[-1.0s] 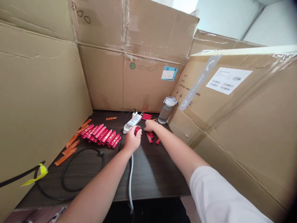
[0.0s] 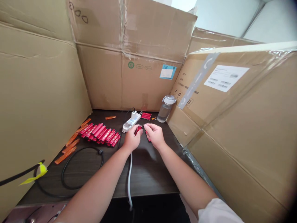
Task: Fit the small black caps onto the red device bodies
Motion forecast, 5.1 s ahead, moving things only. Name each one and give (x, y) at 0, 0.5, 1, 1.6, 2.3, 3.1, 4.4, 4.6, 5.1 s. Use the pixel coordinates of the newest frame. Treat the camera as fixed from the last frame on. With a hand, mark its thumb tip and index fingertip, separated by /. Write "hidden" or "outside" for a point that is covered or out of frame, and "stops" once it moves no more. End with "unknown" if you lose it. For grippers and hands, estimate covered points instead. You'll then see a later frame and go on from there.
red device body: (138, 129) (140, 131) (138, 132) (137, 132) (140, 135) stops
small black cap: (143, 126) (144, 128) (146, 129) (147, 130) (148, 129) (147, 132) (143, 133) stops
left hand: (142, 130)/(143, 128) (146, 131)/(146, 128) (144, 130)/(138, 137) (141, 131)/(137, 137) (146, 135)/(139, 141) (144, 134)/(139, 137) (142, 136)/(140, 138) stops
right hand: (145, 126)/(144, 127) (146, 129)/(145, 128) (152, 129)/(149, 130) (149, 129)/(149, 130) (151, 129)/(150, 128) (148, 132)/(147, 128) (145, 134)/(143, 132) (145, 135)/(141, 132) (145, 136)/(140, 131)

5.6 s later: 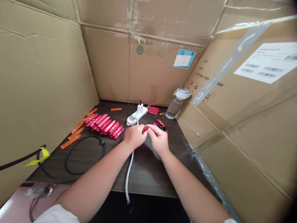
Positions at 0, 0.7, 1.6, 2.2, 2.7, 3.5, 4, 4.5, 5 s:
red device body: (145, 129) (145, 129) (146, 130) (145, 133) (145, 132) (137, 114) (96, 112) (95, 112) hidden
left hand: (146, 130)/(143, 133) (145, 131)/(143, 133) (147, 129)/(145, 131) (149, 135)/(145, 139) (149, 133)/(145, 137) (136, 116)/(136, 115) (97, 117)/(96, 116) (98, 117)/(95, 116) (151, 127)/(147, 128)
right hand: (149, 129)/(146, 126) (147, 131)/(143, 129) (149, 133)/(147, 129) (149, 134)/(146, 134) (150, 133)/(148, 132) (155, 125)/(153, 123) (153, 128)/(151, 127) (160, 125)/(157, 125) (161, 128)/(159, 127)

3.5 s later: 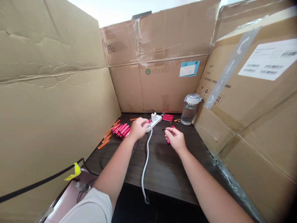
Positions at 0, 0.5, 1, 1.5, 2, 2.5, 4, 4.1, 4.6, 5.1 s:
red device body: (149, 122) (119, 123) (119, 123) hidden hidden hidden hidden hidden hidden hidden
red device body: (168, 141) (168, 141) (168, 141) (168, 141) (170, 132) (160, 128) (159, 133) stops
left hand: (148, 124)/(149, 122) (120, 126)/(120, 125) (121, 127)/(119, 126) (163, 133)/(160, 134) (169, 138)/(167, 137) (162, 130)/(161, 132) (159, 135)/(161, 133) stops
right hand: (165, 130)/(165, 129) (165, 133)/(163, 133) (172, 131)/(170, 131) (174, 134)/(172, 133) (174, 132)/(174, 133) (171, 138)/(170, 135) (171, 134)/(171, 131) (171, 133)/(170, 131) (169, 134)/(168, 133) (171, 127)/(169, 124)

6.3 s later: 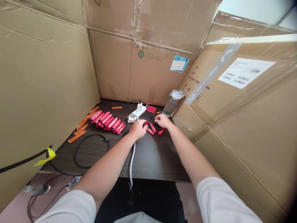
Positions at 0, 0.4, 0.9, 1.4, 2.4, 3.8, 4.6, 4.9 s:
red device body: (146, 124) (146, 122) (146, 125) (146, 125) (147, 123) (146, 121) (138, 119) (140, 119)
left hand: (147, 126)/(147, 126) (148, 124)/(148, 124) (151, 126)/(151, 125) (153, 126)/(151, 127) (150, 125)/(152, 122) (151, 121)/(151, 120) (142, 119)/(142, 124) (142, 120)/(142, 124)
right hand: (155, 120)/(154, 120) (154, 119)/(155, 117) (151, 128)/(151, 127) (154, 124)/(153, 124) (156, 120)/(154, 120) (157, 120)/(155, 122) (149, 120)/(146, 121) (148, 120)/(146, 121)

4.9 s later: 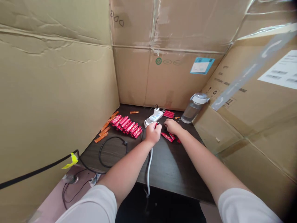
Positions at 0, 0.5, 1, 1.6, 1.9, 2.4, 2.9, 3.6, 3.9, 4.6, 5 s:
red device body: (157, 125) (156, 125) (157, 126) (157, 126) (157, 126) (158, 126) (158, 125) (165, 130) (166, 138) (165, 133) (166, 132)
left hand: (159, 125)/(159, 129) (160, 126)/(156, 131) (160, 126)/(158, 131) (162, 126)/(157, 130) (162, 126)/(157, 131) (162, 126)/(157, 130) (164, 124)/(160, 129) (173, 131)/(169, 134) (174, 131)/(171, 135) (171, 134)/(169, 135) (170, 133)/(172, 133)
right hand: (165, 125)/(163, 126) (182, 126)/(180, 125) (182, 125)/(181, 126) (174, 132)/(173, 132) (177, 130)/(175, 129) (167, 130)/(163, 128) (167, 126)/(168, 126) (173, 131)/(168, 131) (173, 132)/(167, 131) (172, 130)/(171, 129) (170, 132)/(169, 129)

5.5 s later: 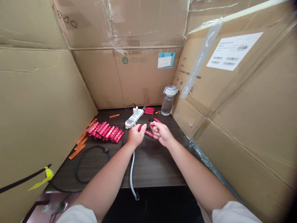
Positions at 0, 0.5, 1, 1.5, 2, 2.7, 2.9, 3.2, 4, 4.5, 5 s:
red device body: (140, 128) (140, 129) (141, 130) (143, 132) (145, 132) (143, 130) (143, 130) (143, 130) (147, 132) (144, 137) (144, 136)
left hand: (145, 126)/(140, 133) (144, 128)/(140, 133) (144, 129)/(141, 134) (146, 131)/(141, 136) (151, 132)/(144, 137) (149, 129)/(143, 135) (149, 129)/(143, 135) (149, 129)/(143, 134) (153, 131)/(151, 138) (148, 128)/(155, 139) (147, 126)/(153, 137)
right hand: (153, 121)/(151, 124) (153, 128)/(150, 127) (155, 133)/(149, 127) (152, 129)/(151, 125) (155, 122)/(153, 124) (152, 126)/(152, 124) (152, 126)/(152, 124) (151, 126)/(152, 125) (151, 128)/(150, 125) (152, 130)/(150, 128) (150, 130)/(149, 129)

